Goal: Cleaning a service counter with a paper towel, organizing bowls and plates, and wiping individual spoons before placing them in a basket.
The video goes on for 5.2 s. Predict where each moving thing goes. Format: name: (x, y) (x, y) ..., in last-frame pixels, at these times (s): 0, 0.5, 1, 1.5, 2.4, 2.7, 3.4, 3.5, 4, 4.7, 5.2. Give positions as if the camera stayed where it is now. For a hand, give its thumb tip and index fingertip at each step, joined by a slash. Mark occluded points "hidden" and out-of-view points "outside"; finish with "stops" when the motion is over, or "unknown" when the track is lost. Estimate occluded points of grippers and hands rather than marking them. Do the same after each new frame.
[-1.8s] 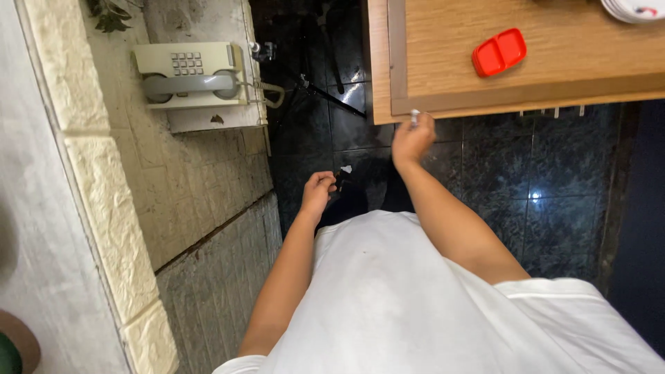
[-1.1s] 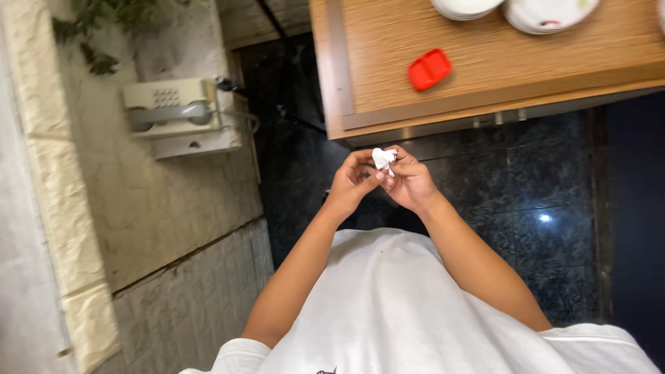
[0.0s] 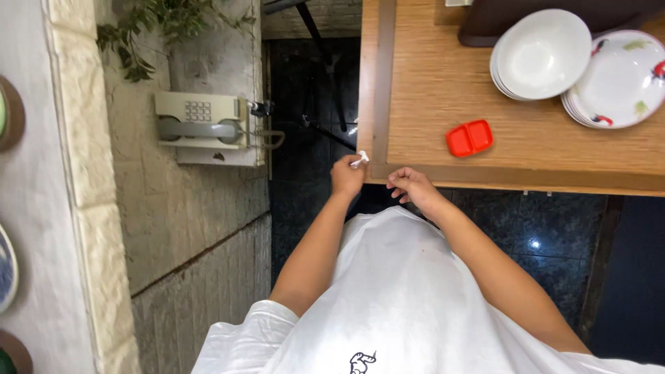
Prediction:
small white paper towel wad: (361, 159) (366, 132) (371, 46) (375, 36) (375, 27) (376, 78) (402, 106) (405, 104) hidden hidden (354, 5)
left hand: (362, 162)/(360, 158) (365, 138)/(366, 138) (372, 59)/(369, 53) (371, 44)/(375, 39) (377, 32)/(375, 25) (375, 84)/(376, 80) (395, 115)/(399, 108) (396, 109)/(399, 104) (399, 85)/(401, 83) outside (360, 3)/(353, 1)
right hand: (392, 178)/(390, 179) (387, 150)/(385, 150) (382, 143)/(387, 144) (383, 143)/(389, 145) (386, 147)/(390, 148) (388, 147)/(391, 146) (407, 154)/(404, 145) (407, 157)/(405, 147) (406, 150)/(406, 145) (395, 123)/(397, 110) (393, 127)/(395, 114)

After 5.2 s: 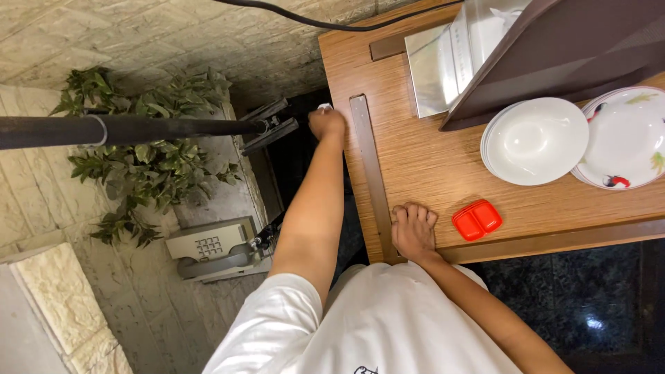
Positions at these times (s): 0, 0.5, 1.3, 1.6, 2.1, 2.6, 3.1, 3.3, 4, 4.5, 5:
small white paper towel wad: (324, 107) (368, 70) (326, 94) (324, 142) (331, 203) hidden hidden hidden hidden hidden hidden
red divided sauce dish: (477, 220) (477, 220) (477, 220) (477, 220) (477, 220) (477, 220) (477, 220) (477, 220) (477, 220) (483, 217) (454, 174)
left hand: (330, 104)/(322, 104) (366, 76)/(366, 71) (330, 95)/(321, 97) (320, 143)/(320, 138) (325, 202)/(328, 200) (351, 232)/(350, 229) (604, 248)/(605, 214) outside (533, 200)/(580, 184) (491, 244)/(470, 193) (440, 189)/(454, 153)
right hand: (396, 222)/(395, 209) (395, 222)/(392, 210) (396, 224)/(394, 211) (395, 223)/(394, 212) (393, 233)/(390, 223) (476, 261)/(475, 259) (589, 248)/(582, 197) outside/(648, 190) (609, 303)/(609, 249) (502, 215)/(503, 195) (509, 216)/(505, 210)

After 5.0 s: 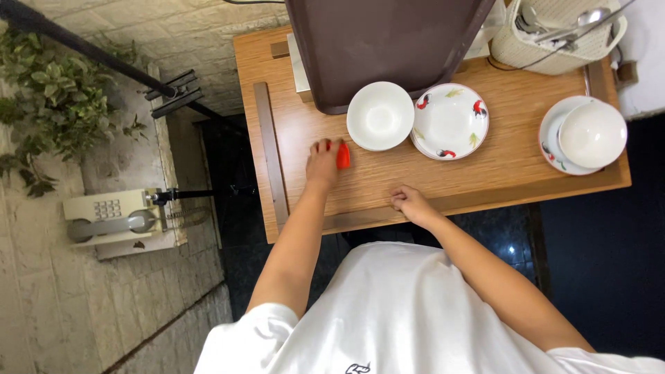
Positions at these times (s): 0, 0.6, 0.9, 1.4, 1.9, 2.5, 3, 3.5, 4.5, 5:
red divided sauce dish: (340, 155) (329, 107) (331, 125) stops
white bowl: (592, 134) (592, 134) (592, 134) (592, 134) (597, 129) (501, 110) (385, 118) stops
white rooster plate with dark green leaves: (575, 136) (575, 136) (575, 136) (575, 136) (575, 136) (575, 136) (575, 136) (575, 136) (585, 133) (557, 139)
left hand: (330, 168)/(339, 137) (330, 136)/(314, 91) (341, 162)/(359, 154) (481, 195)/(493, 188) (561, 139)/(537, 131) (462, 136)/(454, 140) (359, 136)/(354, 137) (358, 132)/(345, 118) (534, 156)/(525, 151) (519, 151)/(509, 140)
right hand: (390, 199)/(389, 195) (399, 199)/(399, 194) (369, 173)/(382, 137) (553, 168)/(567, 162) (600, 142)/(606, 150) (520, 119)/(520, 118) (409, 120)/(420, 123) (404, 121)/(409, 96) (578, 140)/(596, 129) (573, 160)/(582, 150)

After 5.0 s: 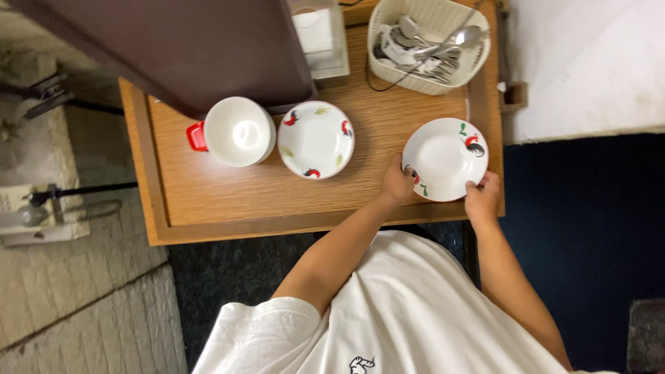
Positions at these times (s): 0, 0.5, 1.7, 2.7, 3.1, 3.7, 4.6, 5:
white rooster plate with dark green leaves: (445, 159) (338, 156) (323, 137) stops
crumpled white tissue: (395, 49) (395, 49) (395, 49) (395, 49) (395, 49) (401, 48) (448, 99) (399, 142)
left hand: (409, 168)/(403, 154) (307, 174)/(302, 175) (395, 154)/(393, 159) (410, 110)/(427, 112) (417, 133)/(426, 138) (401, 160)/(406, 163) (406, 130)/(430, 132) (399, 130)/(410, 141)
right hand: (467, 180)/(478, 170) (374, 168)/(380, 159) (466, 87)/(471, 79) (441, 106)/(438, 103) (415, 68)/(418, 57) (410, 61)/(414, 57) (458, 97)/(463, 94) (454, 76)/(441, 72)

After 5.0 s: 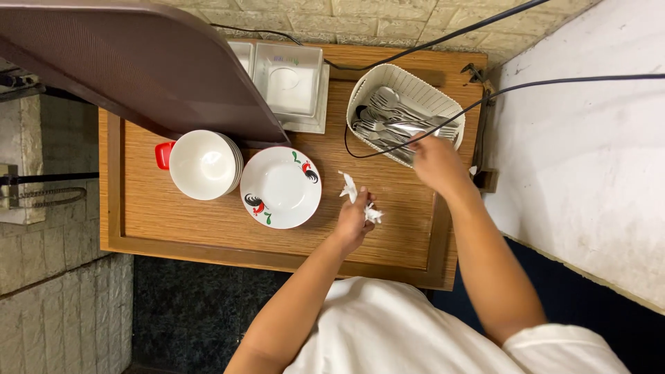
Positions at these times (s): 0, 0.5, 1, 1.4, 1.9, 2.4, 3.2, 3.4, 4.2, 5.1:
cream plastic cutlery basket: (405, 114) (405, 114) (405, 114) (405, 114) (405, 114) (405, 114) (405, 114) (405, 114) (396, 167) (381, 225)
crumpled white tissue: (359, 199) (353, 205) (381, 197) (352, 223) (341, 258) (286, 255) (203, 225) stops
metal spoon: hidden hidden hidden hidden hidden (358, 227) (251, 239) (257, 222) (286, 273) (285, 243)
torn white tissue strip: hidden hidden hidden hidden hidden hidden (249, 235) (275, 214) (310, 271) (302, 237)
left hand: (363, 185)/(372, 197) (357, 193)/(366, 206) (381, 185)/(395, 198) (338, 202)/(353, 231) (344, 243)/(353, 237) (290, 237)/(300, 241) (240, 226)/(252, 218) (261, 204)/(283, 207) (286, 254)/(302, 255) (288, 227)/(298, 225)
right hand: (422, 148)/(411, 140) (412, 142)/(412, 141) (384, 216)/(384, 203) (422, 118)/(419, 103) (457, 109)/(471, 94) (352, 219)/(355, 211) (251, 242)/(253, 230) (278, 224)/(283, 223) (386, 225)/(377, 212) (397, 207)/(397, 182)

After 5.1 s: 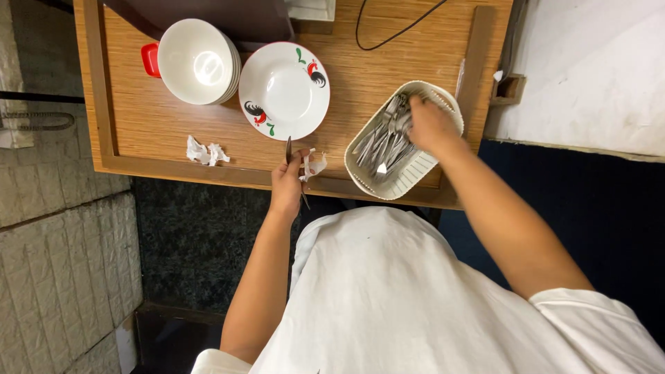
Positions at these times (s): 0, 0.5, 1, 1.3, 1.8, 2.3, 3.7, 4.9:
metal spoon: (295, 171) (286, 168) (285, 175) (285, 176) (279, 181) (252, 168) (363, 194) (409, 108)
torn white tissue strip: (313, 165) (306, 166) (305, 174) (304, 176) (300, 175) (277, 159) (394, 146) (330, 138)
small white tissue piece: hidden hidden hidden hidden (410, 157) (298, 163) (278, 162) (278, 162)
left hand: (298, 154)/(308, 152) (288, 152)/(301, 150) (289, 159)/(301, 158) (289, 158)/(302, 158) (278, 161)/(293, 161) (253, 153)/(271, 151) (377, 153)/(387, 164) (313, 155)/(318, 144)
right hand: (415, 133)/(415, 106) (438, 141)/(430, 117) (439, 125)/(436, 103) (440, 123)/(438, 108) (414, 150)/(426, 131) (293, 173)/(298, 153) (405, 188)/(413, 141) (445, 95)/(450, 89)

